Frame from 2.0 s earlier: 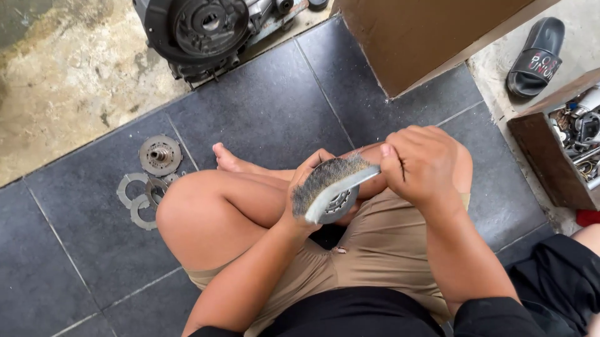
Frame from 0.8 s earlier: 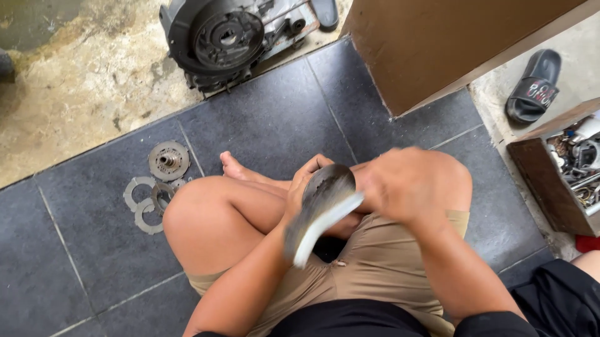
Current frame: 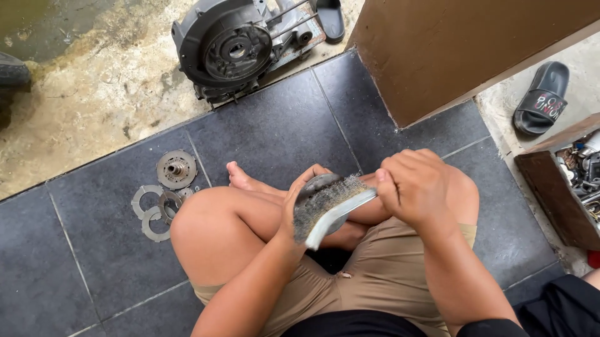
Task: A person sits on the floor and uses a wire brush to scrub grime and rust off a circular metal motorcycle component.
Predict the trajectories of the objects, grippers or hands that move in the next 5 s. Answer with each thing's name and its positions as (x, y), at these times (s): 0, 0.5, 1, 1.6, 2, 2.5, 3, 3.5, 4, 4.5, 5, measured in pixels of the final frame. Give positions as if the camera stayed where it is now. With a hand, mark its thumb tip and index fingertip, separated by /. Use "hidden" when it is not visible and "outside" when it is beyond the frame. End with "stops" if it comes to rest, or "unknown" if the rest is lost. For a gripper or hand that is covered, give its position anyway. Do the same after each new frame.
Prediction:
round metal clutch hub: (322, 204) (312, 192) (323, 201) (301, 192) (307, 195) (306, 193) (308, 197) (305, 199) (306, 207) (302, 199) (303, 194)
wire brush with red handle: (342, 206) (339, 232) (342, 247) (311, 225) (316, 246) (329, 204) (317, 229) (303, 240) (326, 195) (314, 219) (307, 221)
left hand: (312, 174)/(327, 188) (309, 170)/(321, 169) (312, 181)/(328, 186) (294, 176)/(301, 177) (294, 180)/(311, 183) (294, 177)/(314, 180) (293, 178)/(311, 183) (296, 184)/(309, 190) (292, 187)/(307, 188) (288, 185)/(307, 191) (278, 181)/(302, 188)
right hand: (378, 173)/(388, 185) (370, 192)/(387, 197) (362, 204)/(375, 204) (327, 200)/(355, 191) (330, 210)/(350, 207) (353, 173)/(372, 180) (334, 193)/(358, 192) (323, 194)/(348, 197) (357, 163)/(375, 174) (342, 179)/(366, 186) (333, 184)/(355, 189)

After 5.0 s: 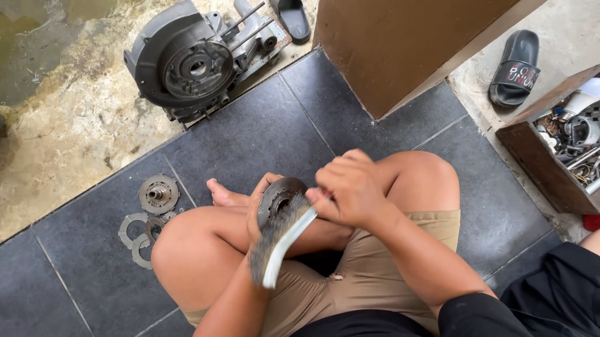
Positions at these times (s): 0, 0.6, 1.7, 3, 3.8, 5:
wire brush with red handle: (289, 234) (297, 231) (294, 247) (290, 251) (298, 221) (298, 233)
left hand: (254, 199)/(282, 200) (273, 192)/(294, 199) (276, 195)/(294, 202) (278, 199)/(292, 204) (276, 199)/(289, 203) (273, 199)/(282, 205)
right hand: (308, 194)/(332, 195) (314, 190)/(341, 190) (301, 209)/(329, 203) (302, 211)/(328, 207) (319, 188)/(343, 189) (317, 192)/(343, 197)

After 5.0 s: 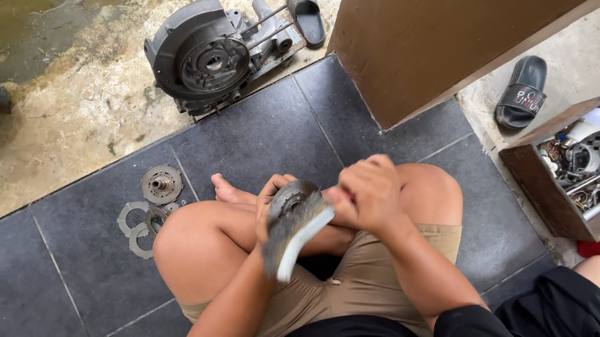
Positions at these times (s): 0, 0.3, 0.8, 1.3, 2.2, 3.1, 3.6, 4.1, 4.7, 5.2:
round metal clutch hub: (294, 209) (301, 208) (294, 209) (295, 204) (298, 204) (309, 208) (299, 194) (288, 197) (289, 201) (301, 208)
wire brush with red handle: (305, 231) (296, 241) (309, 198) (293, 241) (305, 206) (319, 211) (295, 228) (300, 201) (327, 235) (325, 243)
left hand: (282, 195)/(290, 202) (287, 195)/(300, 199) (270, 193)/(303, 193) (300, 201)/(311, 183) (292, 187)/(316, 193) (300, 190)/(318, 199) (293, 180)/(311, 183) (293, 180)/(309, 179) (307, 194)/(302, 186) (291, 193)/(309, 195)
right hand: (329, 192)/(353, 200) (317, 203)/(341, 206) (339, 173)/(358, 184) (310, 206)/(334, 209) (329, 182)/(348, 189) (344, 173)/(365, 182) (316, 190)/(342, 199) (327, 172)/(348, 188) (345, 201)/(368, 206) (341, 201)/(367, 208)

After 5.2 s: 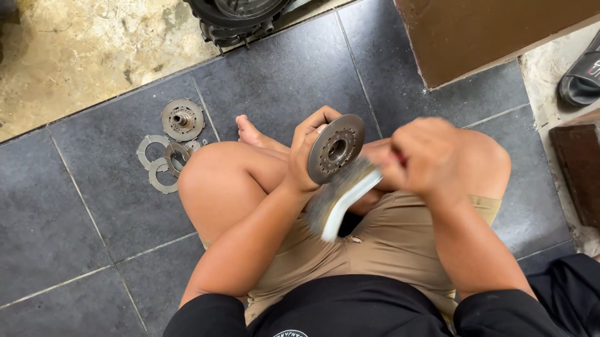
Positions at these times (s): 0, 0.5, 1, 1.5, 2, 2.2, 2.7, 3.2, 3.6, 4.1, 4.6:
wire brush with red handle: (354, 190) (347, 180) (366, 142) (334, 201) (346, 161) (351, 165) (339, 198) (348, 150) (329, 197) (341, 174) (358, 158)
left hand: (328, 130)/(345, 136) (339, 124)/(355, 137) (334, 130)/(348, 139) (336, 128)/(349, 139) (332, 127)/(344, 138) stops
right hand: (380, 147)/(406, 158) (379, 133)/(397, 144) (405, 106)/(419, 128) (355, 160)/(381, 163) (382, 126)/(403, 136) (382, 128)/(403, 135) (357, 161)/(386, 159) (394, 113)/(402, 131) (352, 154)/(376, 158) (373, 136)/(397, 146) (391, 125)/(408, 141)

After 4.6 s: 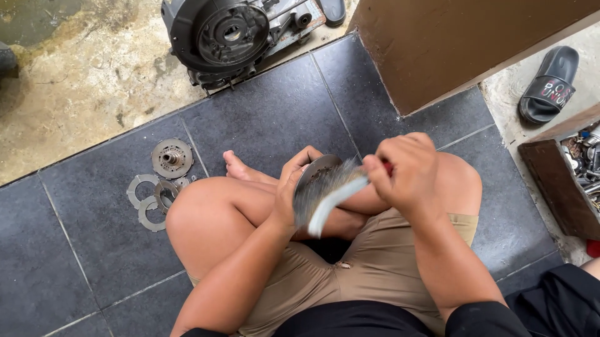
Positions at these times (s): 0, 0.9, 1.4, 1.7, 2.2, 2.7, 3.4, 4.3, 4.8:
round metal clutch hub: (317, 185) (319, 186) (308, 182) (321, 189) (322, 192) (327, 188) (332, 193) (314, 176) (306, 178)
wire brush with red handle: (339, 191) (337, 208) (342, 224) (336, 230) (362, 190) (332, 228) (327, 232) (308, 214) (334, 137)
left hand: (309, 164)/(325, 174) (314, 167)/(327, 176) (297, 163)/(315, 168) (313, 172)/(329, 175) (312, 172)/(328, 177) (321, 168)/(335, 175) (327, 173)/(342, 179) (301, 158)/(319, 163) (295, 161)/(313, 167)
right hand: (366, 159)/(384, 172) (364, 168)/(389, 179) (367, 187)/(383, 193) (360, 183)/(379, 184) (393, 154)/(396, 153) (354, 188)/(372, 185) (352, 186)/(371, 194) (341, 213)/(339, 175) (355, 171)/(350, 159)

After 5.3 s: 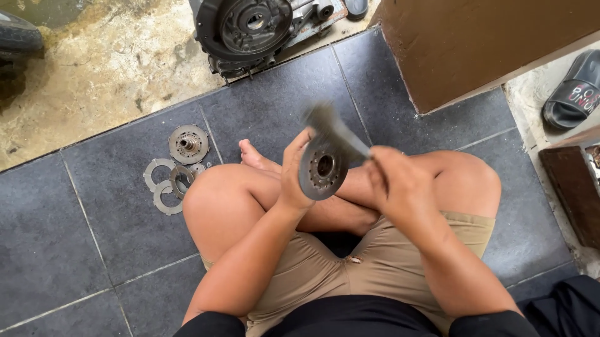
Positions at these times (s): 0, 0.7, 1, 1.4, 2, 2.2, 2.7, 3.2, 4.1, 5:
round metal clutch hub: (323, 166) (318, 163) (320, 160) (325, 156) (323, 160) (328, 172) (341, 174) (346, 179) (331, 171) (317, 167)
wire brush with red handle: (343, 137) (313, 179) (320, 155) (346, 120) (338, 148) (346, 134) (362, 144) (356, 156) (353, 147) (323, 215)
left hand: (311, 143)/(325, 161) (316, 149)/(318, 153) (298, 137)/(320, 135) (319, 144)/(331, 149) (310, 143)/(323, 139) (334, 155)/(335, 172) (337, 168)/(339, 147) (342, 167)/(350, 151) (327, 169)/(321, 137) (342, 182)/(327, 156)
right hand: (370, 167)/(369, 151) (346, 190)/(341, 179) (355, 174)/(352, 162) (372, 151)/(370, 146) (364, 179)/(365, 163) (374, 162)/(379, 153) (395, 165)/(396, 157) (396, 173)/(394, 163) (378, 171)/(384, 156) (359, 215)/(361, 202)

